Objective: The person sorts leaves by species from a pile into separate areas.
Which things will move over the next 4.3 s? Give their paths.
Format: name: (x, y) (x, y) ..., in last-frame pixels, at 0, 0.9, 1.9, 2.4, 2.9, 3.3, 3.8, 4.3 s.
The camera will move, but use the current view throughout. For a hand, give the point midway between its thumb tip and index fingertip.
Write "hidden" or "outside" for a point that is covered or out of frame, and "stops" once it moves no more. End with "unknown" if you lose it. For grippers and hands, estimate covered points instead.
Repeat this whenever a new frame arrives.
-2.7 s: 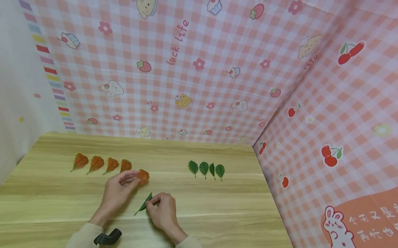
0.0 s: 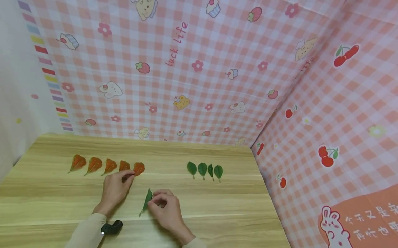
green leaf: (147, 200) (154, 197) (171, 184) (177, 181) (196, 175) (205, 172) (216, 170) (225, 167)
right hand: (150, 200) (157, 197) (169, 188) (179, 181) (195, 176) (203, 175) (213, 173) (222, 171)

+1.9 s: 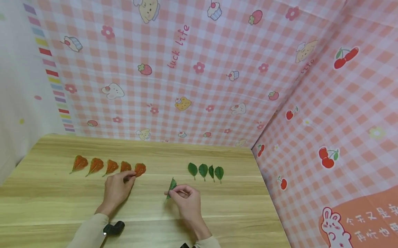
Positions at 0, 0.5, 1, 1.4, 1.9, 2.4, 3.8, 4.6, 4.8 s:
green leaf: (172, 185) (178, 182) (197, 176) (206, 173) (216, 171) (226, 168) (232, 173) (228, 174) (228, 173)
right hand: (170, 189) (180, 182) (196, 177) (204, 176) (213, 174) (223, 172) (229, 175) stops

